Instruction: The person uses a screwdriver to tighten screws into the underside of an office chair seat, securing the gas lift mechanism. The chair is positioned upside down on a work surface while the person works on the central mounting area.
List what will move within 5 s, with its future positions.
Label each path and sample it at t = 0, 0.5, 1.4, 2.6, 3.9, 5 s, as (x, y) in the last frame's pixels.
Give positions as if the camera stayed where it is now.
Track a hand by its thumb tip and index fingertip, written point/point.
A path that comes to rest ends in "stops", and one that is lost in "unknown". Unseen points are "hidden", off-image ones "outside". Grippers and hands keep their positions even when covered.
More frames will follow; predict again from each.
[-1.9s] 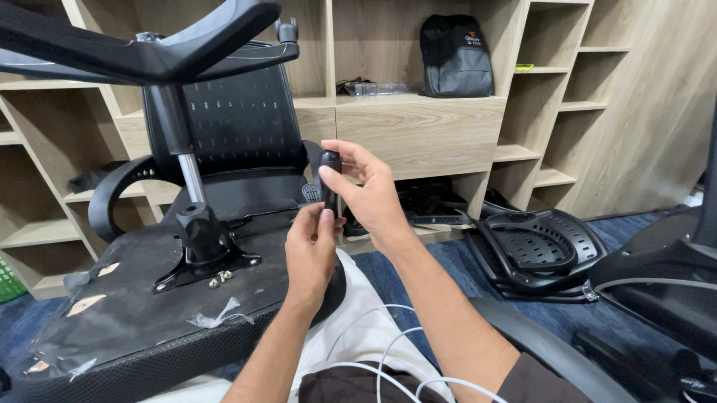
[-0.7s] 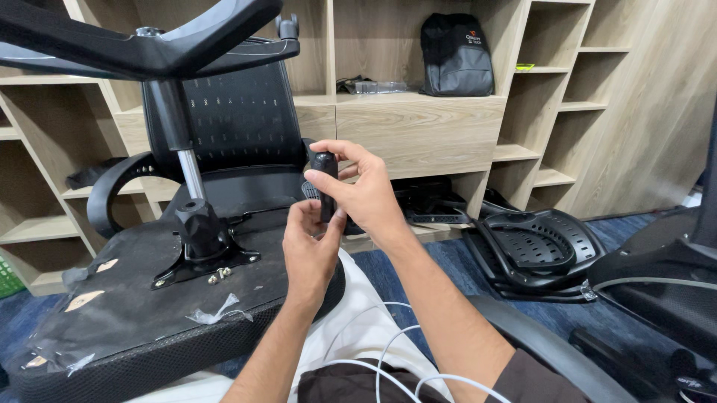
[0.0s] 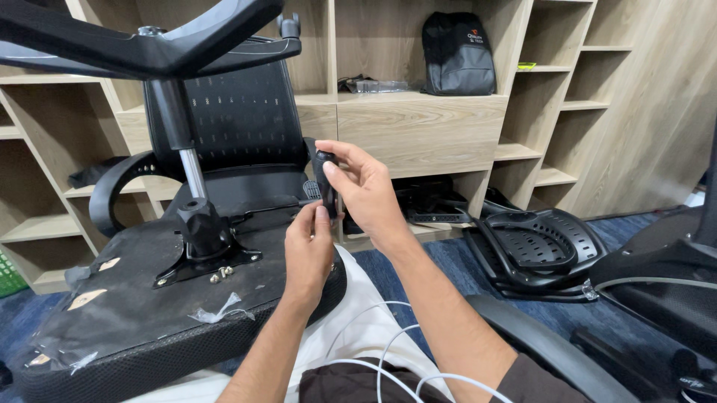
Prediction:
left hand: (326, 203)/(332, 201) (327, 207)/(332, 205) (329, 210)/(328, 206) (329, 213)/(323, 205) (328, 212)/(328, 204) (343, 216)/(326, 212)

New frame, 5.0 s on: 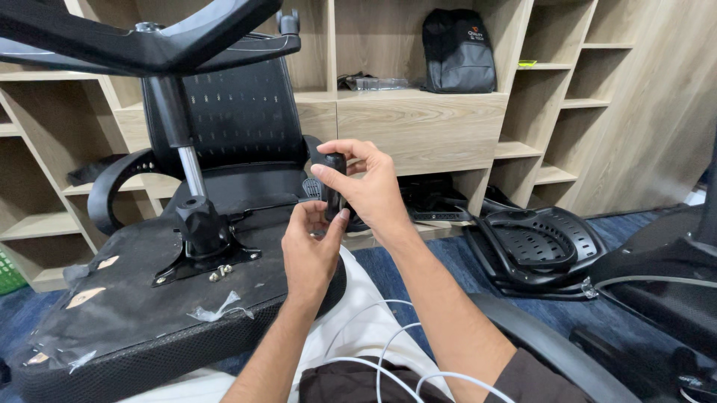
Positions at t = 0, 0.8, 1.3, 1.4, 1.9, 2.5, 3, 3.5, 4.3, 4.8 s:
black-handled screwdriver: (333, 199) (329, 199) (330, 200) (330, 201) (328, 201) (330, 198) (336, 199) (327, 200) (327, 201) (356, 183)
left hand: (343, 213)/(326, 209) (323, 206)/(329, 208) (334, 209)/(324, 202) (338, 214)/(325, 212) (337, 211)/(324, 207) (331, 208)/(322, 199) (334, 214)/(335, 208) (335, 215)/(322, 211) (337, 211)/(329, 206) (251, 228)/(250, 226)
right hand: (317, 170)/(319, 150) (328, 167)/(316, 145) (317, 178)/(313, 152) (315, 179)/(314, 154) (314, 177)/(314, 153) (322, 170)/(320, 144) (321, 167)/(330, 147) (324, 161)/(314, 148) (308, 162)/(316, 149) (339, 154)/(340, 139)

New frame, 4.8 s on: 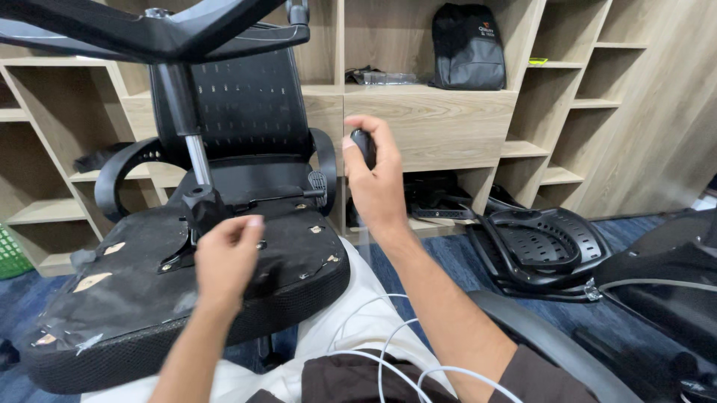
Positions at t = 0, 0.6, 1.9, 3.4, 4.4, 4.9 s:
black-handled screwdriver: (364, 179) (354, 286) (375, 261) (168, 216) (177, 207) (181, 204)
black office chair seat with gas lift and wheeled base: (207, 214) (182, 226) (191, 207) (177, 226) stops
left hand: (257, 221)/(256, 219) (108, 289)/(52, 295) (119, 275)/(103, 268) (170, 271)/(173, 251) (180, 275)/(176, 249) (181, 276)/(175, 250)
right hand: (348, 149)/(349, 134) (300, 254)/(326, 240) (331, 214)/(341, 206) (125, 195)/(130, 171) (143, 164)/(158, 141) (170, 158)/(181, 143)

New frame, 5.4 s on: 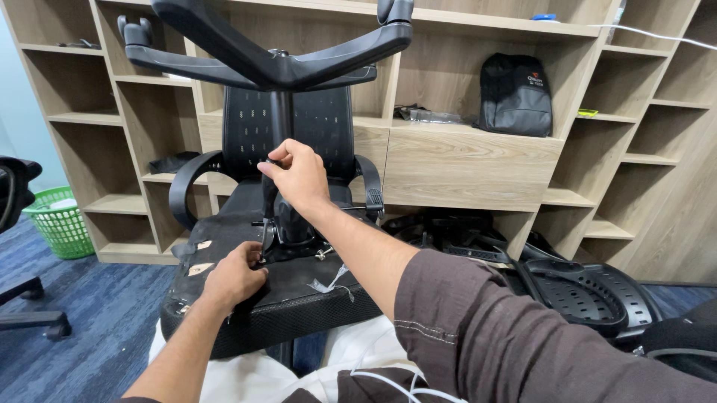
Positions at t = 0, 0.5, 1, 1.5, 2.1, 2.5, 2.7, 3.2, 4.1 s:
left hand: (264, 272)/(256, 247) (263, 273)/(256, 246) (267, 270)/(261, 239) (266, 222)/(259, 210) (266, 211)/(257, 204) (269, 215)/(250, 213) (257, 231)/(256, 222) (253, 265)/(260, 248) (255, 264)/(261, 250)
right hand: (262, 167)/(274, 161) (255, 165)/(258, 153) (264, 168)/(262, 158) (251, 171)/(256, 160) (262, 170)/(253, 161) (246, 177)/(251, 167) (256, 163)/(253, 145) (266, 165)/(264, 151) (257, 172)/(267, 161)

